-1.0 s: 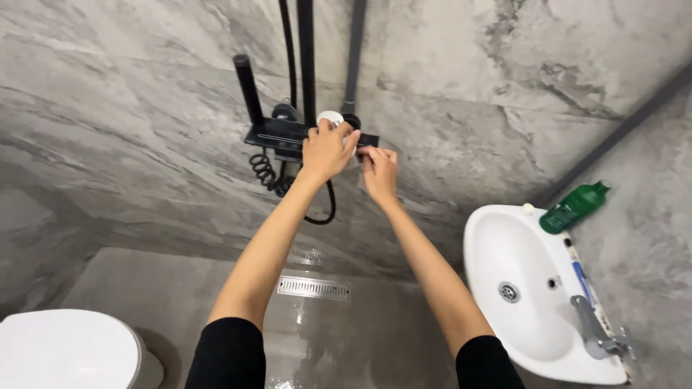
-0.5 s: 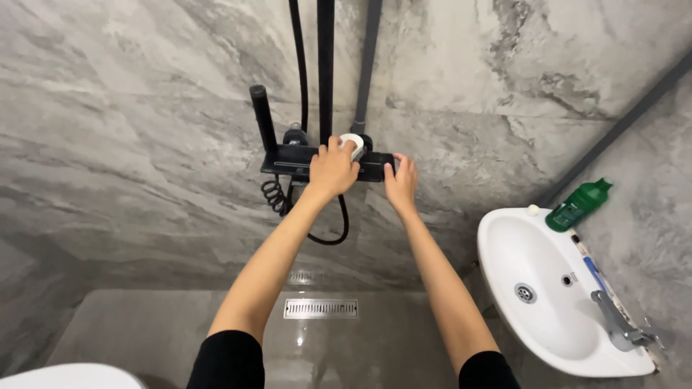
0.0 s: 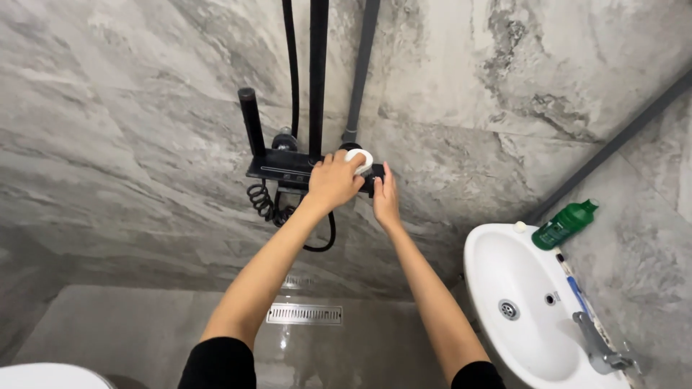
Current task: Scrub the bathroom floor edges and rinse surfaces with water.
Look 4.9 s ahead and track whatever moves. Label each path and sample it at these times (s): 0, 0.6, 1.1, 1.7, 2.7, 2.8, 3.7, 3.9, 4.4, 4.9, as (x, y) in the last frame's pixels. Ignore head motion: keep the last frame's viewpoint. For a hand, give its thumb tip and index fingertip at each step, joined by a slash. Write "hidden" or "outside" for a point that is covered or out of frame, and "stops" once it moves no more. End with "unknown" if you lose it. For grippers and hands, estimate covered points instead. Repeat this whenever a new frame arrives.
white scrub brush: (358, 161) (355, 161) (366, 163) (363, 161) (375, 170) (364, 162) (360, 162) (369, 168) (370, 165) (359, 160)
left hand: (359, 178)/(362, 160) (358, 175)/(360, 160) (369, 178)/(369, 164) (366, 175)/(367, 160) (378, 182)/(378, 168) (366, 175)/(367, 161) (363, 175)/(363, 160) (370, 182)/(372, 165) (372, 181)/(372, 164) (363, 173)/(362, 160)
right hand: (379, 177)/(386, 160) (365, 174)/(379, 162) (387, 168)/(379, 164) (401, 162)/(379, 164) (408, 165)/(376, 166) (407, 164)/(378, 167) (403, 163)/(381, 165) (403, 163)/(380, 165) (398, 166)/(380, 165) (388, 173)/(384, 164)

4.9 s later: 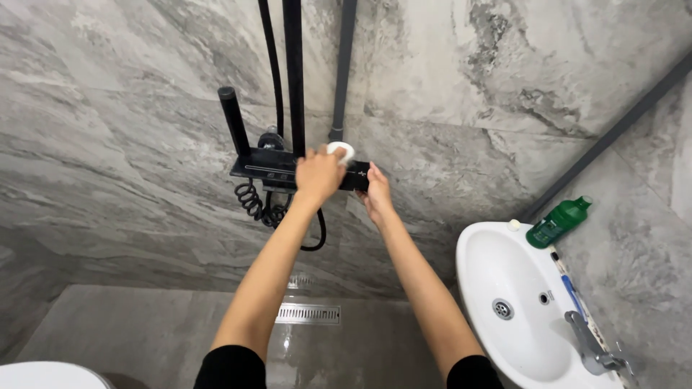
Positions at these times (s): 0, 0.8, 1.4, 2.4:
left hand: (343, 167)/(342, 153) (346, 164)/(345, 149) (335, 172)/(333, 158) (335, 182)/(337, 164)

